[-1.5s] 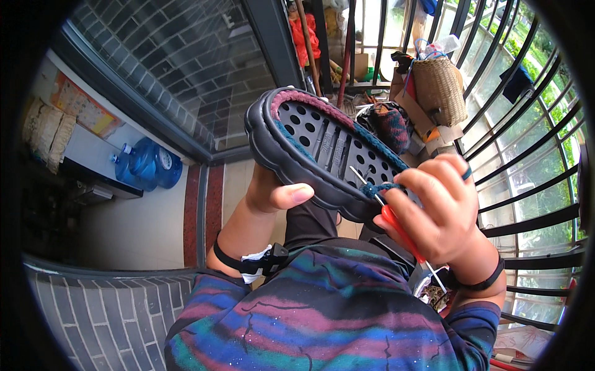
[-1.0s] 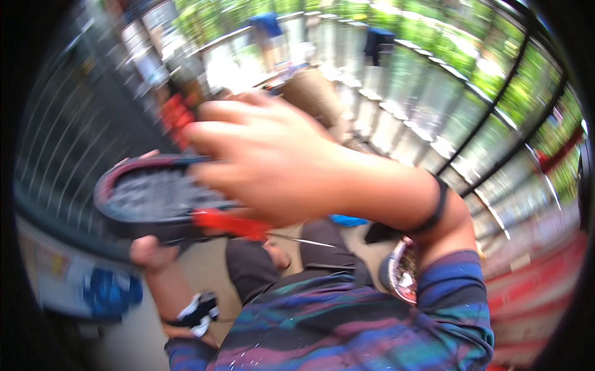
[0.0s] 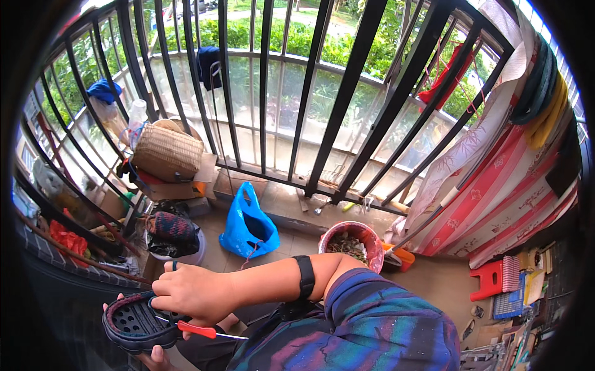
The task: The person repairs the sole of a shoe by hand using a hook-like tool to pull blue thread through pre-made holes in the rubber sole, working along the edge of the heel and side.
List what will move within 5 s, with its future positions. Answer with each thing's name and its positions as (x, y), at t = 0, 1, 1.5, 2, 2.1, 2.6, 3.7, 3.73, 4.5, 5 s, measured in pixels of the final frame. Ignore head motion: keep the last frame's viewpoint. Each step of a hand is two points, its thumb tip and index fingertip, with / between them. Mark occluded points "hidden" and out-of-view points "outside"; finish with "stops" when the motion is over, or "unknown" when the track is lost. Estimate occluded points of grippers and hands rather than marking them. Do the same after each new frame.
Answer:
red-handled crochet hook: (197, 330) (208, 302) (212, 302) (212, 301) (212, 300) (212, 301) (213, 304) (213, 304) (209, 306) (206, 316)
teal and maroon yarn: (174, 266) (198, 253) (192, 257) (197, 257) (197, 256) (197, 258) (196, 258) (196, 259) (197, 249) (169, 281)
right hand: (195, 332)/(166, 307) (196, 305)/(193, 287) (193, 306)/(204, 294) (191, 301)/(202, 291) (191, 301)/(203, 290) (190, 301)/(202, 291) (189, 304)/(203, 295) (189, 304)/(203, 295) (198, 310)/(193, 289) (198, 311)/(166, 275)

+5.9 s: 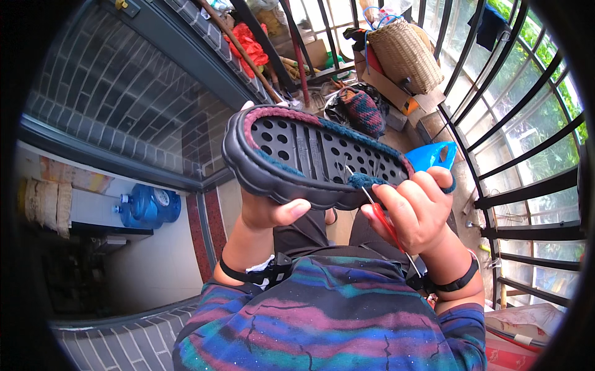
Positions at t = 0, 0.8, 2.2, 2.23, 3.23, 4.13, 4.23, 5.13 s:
black rubber shoe sole: (314, 156) (326, 241) (283, 185) (280, 188) (252, 235) (274, 196) (273, 198) (253, 203)
red-handled crochet hook: (388, 225) (375, 269) (398, 251) (397, 255) (391, 246) (347, 269) (365, 274) (370, 260)
teal and maroon yarn: (366, 182) (334, 227) (344, 219) (345, 222) (329, 247) (330, 227) (332, 214) (321, 221)
left hand: (302, 211)/(309, 138) (278, 166)/(352, 142) (258, 223)/(222, 113) (250, 215)/(213, 118) (157, 265)/(169, 197) (281, 260)/(206, 150) (284, 264)/(209, 142) (277, 274)/(181, 148)
right hand: (365, 206)/(381, 191) (349, 251)/(351, 236) (358, 255)/(364, 226) (356, 256)/(360, 230) (351, 279)/(352, 261) (324, 244)/(338, 238) (332, 244)/(338, 227) (319, 252)/(319, 202)

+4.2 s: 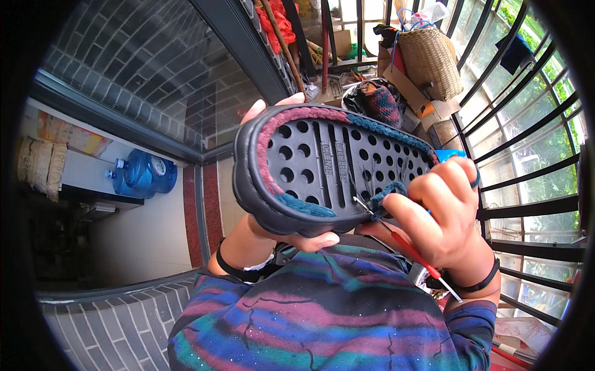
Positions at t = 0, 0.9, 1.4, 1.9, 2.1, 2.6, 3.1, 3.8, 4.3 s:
black rubber shoe sole: (337, 167) (321, 168) (317, 161) (314, 155) (310, 152) (308, 145) (315, 149) (339, 187) (320, 151)
red-handled crochet hook: (415, 255) (420, 241) (408, 244) (394, 246) (388, 242) (392, 231) (405, 257) (414, 246) (384, 225)
teal and maroon yarn: (387, 193) (374, 199) (382, 199) (364, 145) (361, 140) (386, 173) (376, 194) (361, 194) (360, 161)
left hand: (336, 241)/(264, 96) (329, 252)/(233, 95) (324, 239)/(227, 93) (330, 256)/(222, 91) (336, 251)/(211, 94) (332, 229)/(231, 115) (306, 219)/(280, 105) (286, 178)/(321, 112) (295, 184)/(291, 93)
right hand: (380, 224)/(396, 205) (365, 231)/(375, 179) (393, 237)/(420, 222) (370, 202)/(373, 153) (373, 194)/(369, 153) (370, 204)/(398, 143) (372, 234)/(376, 207) (366, 232)/(363, 201) (370, 217)/(381, 158)

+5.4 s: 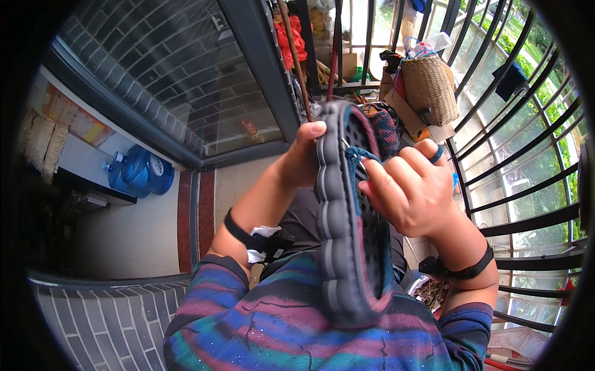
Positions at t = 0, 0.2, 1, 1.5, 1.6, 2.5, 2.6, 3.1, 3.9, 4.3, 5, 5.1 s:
black rubber shoe sole: (351, 213) (334, 240) (347, 230) (337, 162) (332, 168) (329, 207) (329, 208) (322, 176) (331, 155) (328, 155) (340, 180) (344, 184)
red-handled crochet hook: (381, 190) (374, 238) (396, 225) (415, 232) (412, 238) (434, 223) (434, 226) (396, 261) (384, 236) (388, 235) (416, 208) (416, 203)
teal and maroon yarn: (359, 155) (351, 201) (355, 185) (369, 200) (368, 206) (370, 239) (370, 238) (370, 222) (375, 146) (372, 162) (361, 202) (361, 202)
left hand: (316, 121)/(360, 127) (320, 138)/(380, 143) (300, 152)/(368, 142) (318, 220)/(294, 85) (330, 239)/(278, 94) (187, 183)/(281, 109) (200, 186)/(286, 124) (210, 160)/(261, 99) (278, 196)/(270, 90) (351, 230)/(264, 84) (299, 200)/(310, 118) (298, 199)/(317, 120)
right hand: (365, 182)/(367, 160) (359, 224)/(363, 203) (370, 222)/(377, 199) (382, 234)/(391, 203) (381, 244)/(391, 212) (396, 248)/(399, 242) (392, 249)/(399, 244) (367, 256)/(379, 235) (371, 195)/(379, 160) (366, 214)/(372, 158) (419, 202)/(391, 216) (421, 197)/(392, 216)

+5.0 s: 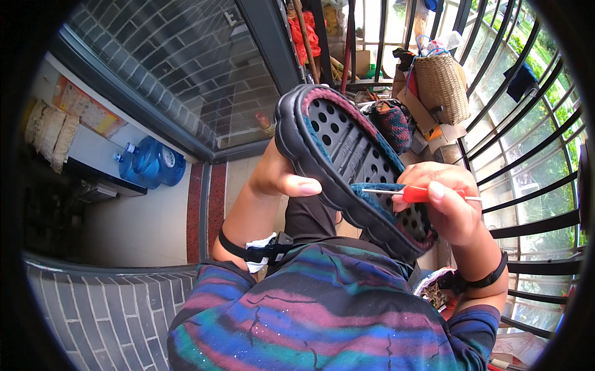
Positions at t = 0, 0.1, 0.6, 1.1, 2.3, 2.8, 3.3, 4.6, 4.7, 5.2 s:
black rubber shoe sole: (353, 167) (357, 171) (360, 174) (353, 148) (350, 133) (353, 230) (343, 245) (338, 160) (342, 159) (351, 173)
red-handled crochet hook: (428, 195) (428, 190) (422, 217) (397, 204) (406, 199) (388, 203) (429, 215) (424, 236) (429, 226) (448, 209)
teal and maroon yarn: (374, 187) (374, 188) (379, 182) (387, 162) (399, 159) (363, 170) (358, 199) (377, 201) (381, 197) (383, 210)
left hand: (313, 185)/(325, 107) (312, 183)/(332, 109) (316, 174)/(340, 106) (340, 188)/(323, 91) (353, 185)/(285, 76) (325, 127)/(382, 137) (314, 157)/(385, 156) (231, 135)/(294, 75) (227, 176)/(278, 86) (230, 265)/(241, 120)
right hand: (431, 189)/(403, 203) (432, 184)/(404, 203) (396, 224)/(394, 190) (383, 206)/(408, 162) (392, 184)/(417, 175) (376, 200)/(377, 170) (423, 207)/(388, 212) (395, 241)/(402, 209) (399, 237)/(403, 207) (421, 213)/(420, 215)

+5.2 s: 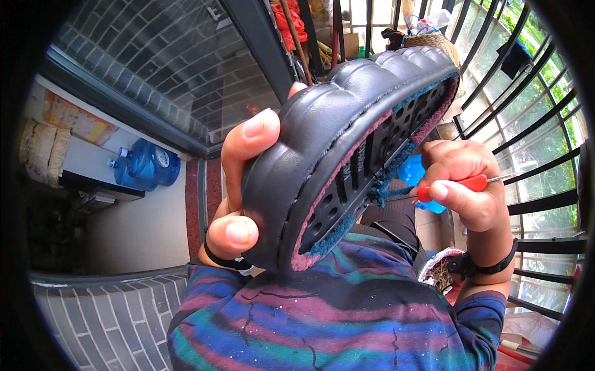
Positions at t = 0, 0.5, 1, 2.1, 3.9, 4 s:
black rubber shoe sole: (344, 153) (361, 169) (329, 141) (338, 122) (343, 152) (344, 151)
red-handled crochet hook: (453, 187) (449, 197) (430, 222) (390, 213) (394, 208) (391, 205)
teal and maroon yarn: (383, 192) (388, 201) (382, 187) (373, 111) (364, 172) (364, 171)
left hand: (221, 265)/(216, 104) (266, 256)/(296, 146) (195, 176)/(240, 97) (327, 161)/(238, 93) (309, 192)/(312, 85) (312, 189)/(311, 82)
right hand: (424, 194)/(423, 196) (416, 218)/(421, 206) (393, 225)/(401, 199) (387, 165)/(380, 115) (374, 206)/(378, 178) (373, 203)/(377, 176)

